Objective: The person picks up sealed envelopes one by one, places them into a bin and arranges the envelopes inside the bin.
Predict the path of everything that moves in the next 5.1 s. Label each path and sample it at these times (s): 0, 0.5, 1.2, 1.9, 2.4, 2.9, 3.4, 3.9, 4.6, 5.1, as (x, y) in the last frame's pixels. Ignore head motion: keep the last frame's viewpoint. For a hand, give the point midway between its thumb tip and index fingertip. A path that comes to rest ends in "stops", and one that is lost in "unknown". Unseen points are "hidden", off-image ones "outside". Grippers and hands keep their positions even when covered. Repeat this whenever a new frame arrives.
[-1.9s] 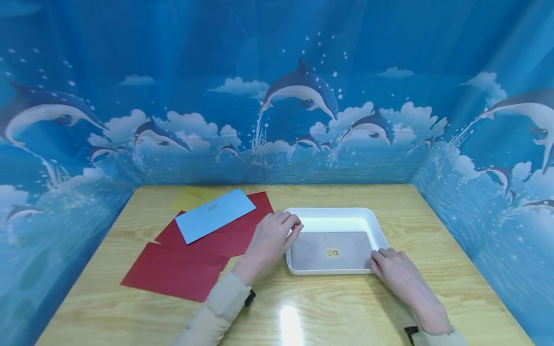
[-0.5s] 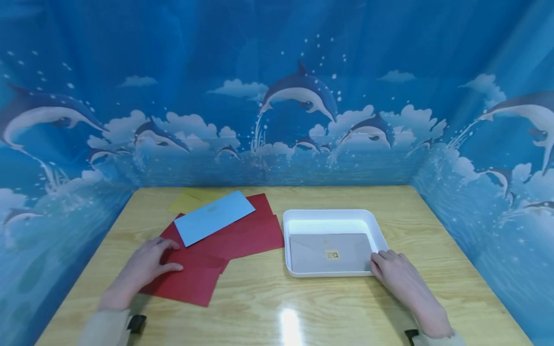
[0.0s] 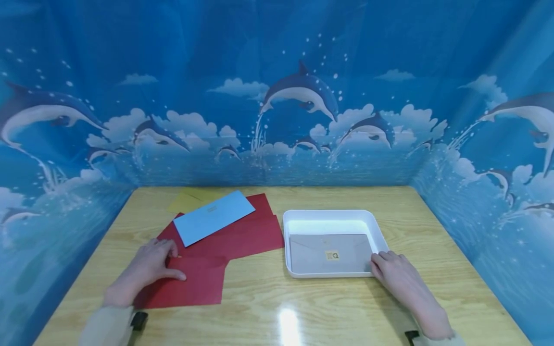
red envelope: (179, 283) (185, 278) (203, 247) (251, 234) (295, 224) (327, 227) (332, 246) (331, 254) stops
left hand: (180, 269) (187, 260) (199, 234) (249, 221) (289, 212) (316, 217) (327, 232) (323, 235) (283, 221) (242, 217)

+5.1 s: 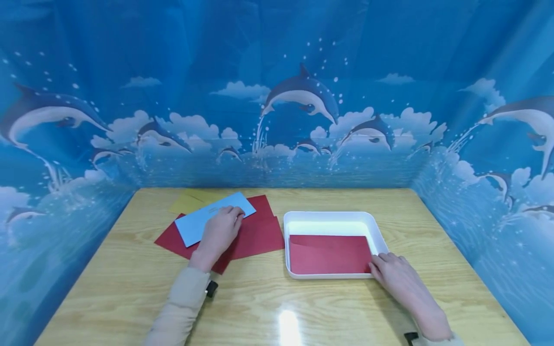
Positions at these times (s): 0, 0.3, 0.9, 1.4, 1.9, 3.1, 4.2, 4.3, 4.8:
light blue envelope: (213, 214) (216, 214) (218, 219) (228, 231) (237, 242) (239, 250) (234, 236) (237, 236) (264, 235)
left hand: (243, 218) (224, 224) (224, 236) (231, 248) (238, 259) (226, 243) (226, 221) (229, 220) (258, 219)

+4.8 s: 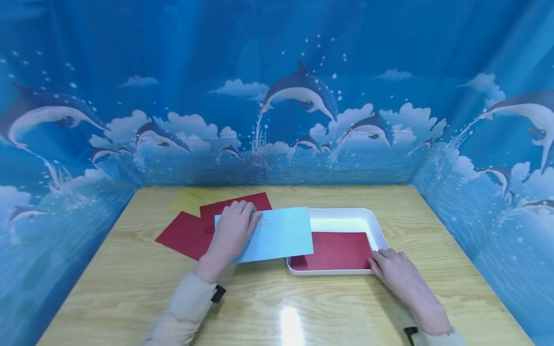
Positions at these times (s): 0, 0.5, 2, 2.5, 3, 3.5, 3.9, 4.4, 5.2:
light blue envelope: (264, 235) (306, 223) (330, 251) stops
red envelope: (239, 237) (239, 237) (239, 237) (239, 237) (239, 237) (244, 237) (243, 240) (238, 232) (252, 218)
red envelope: (192, 238) (192, 238) (192, 238) (192, 238) (192, 238) (181, 235) (174, 243) (189, 247) (189, 247)
left hand: (258, 218) (294, 209) (312, 231) (281, 218) (241, 220) (229, 231) (228, 234) (228, 218) (240, 203)

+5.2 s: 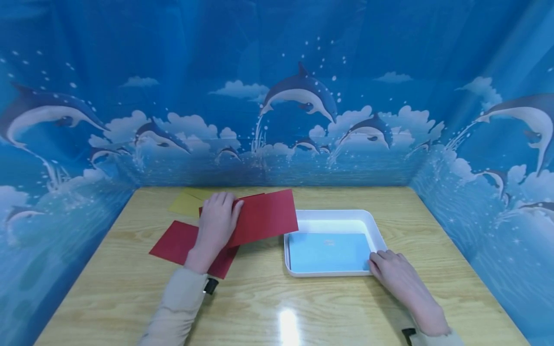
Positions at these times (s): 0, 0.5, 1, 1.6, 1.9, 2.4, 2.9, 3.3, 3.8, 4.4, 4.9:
red envelope: (252, 219) (280, 221) (320, 223) (332, 246) (331, 250) stops
red envelope: (183, 246) (183, 246) (183, 246) (183, 246) (183, 246) (183, 246) (183, 246) (183, 246) (199, 247) (199, 257) (207, 262)
left hand: (239, 204) (272, 203) (306, 209) (321, 229) (316, 234) (306, 228) (271, 219) (233, 220) (202, 232) (199, 246) (207, 253)

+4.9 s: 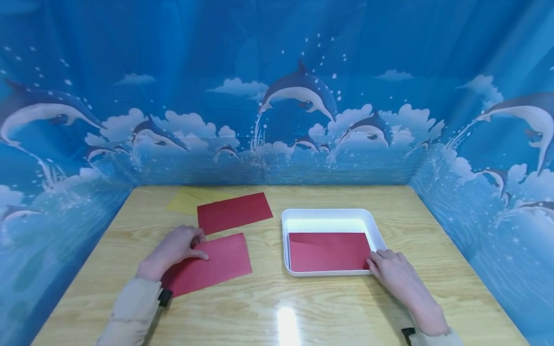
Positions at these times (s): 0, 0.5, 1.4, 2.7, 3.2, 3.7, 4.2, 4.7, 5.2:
red envelope: (206, 264) (218, 245) (273, 230) (328, 239) (331, 251) stops
left hand: (206, 253) (218, 230) (277, 212) (328, 225) (325, 232) (311, 232) (268, 216) (246, 225) (245, 233)

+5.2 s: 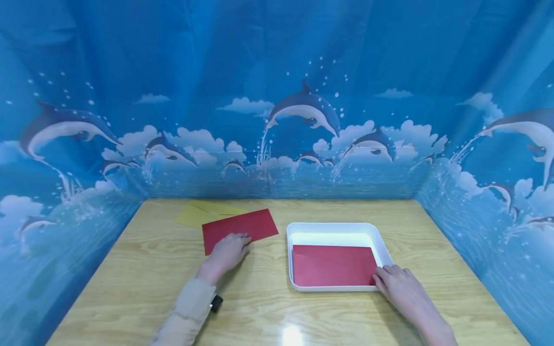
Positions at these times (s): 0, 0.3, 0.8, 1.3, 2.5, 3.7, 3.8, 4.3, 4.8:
red envelope: (240, 229) (241, 237) (243, 250) (243, 261) (241, 267) (260, 237) (266, 236) (303, 234) (333, 245)
left hand: (250, 244) (251, 254) (253, 269) (254, 280) (234, 262) (252, 219) (259, 217) (296, 217) (324, 228)

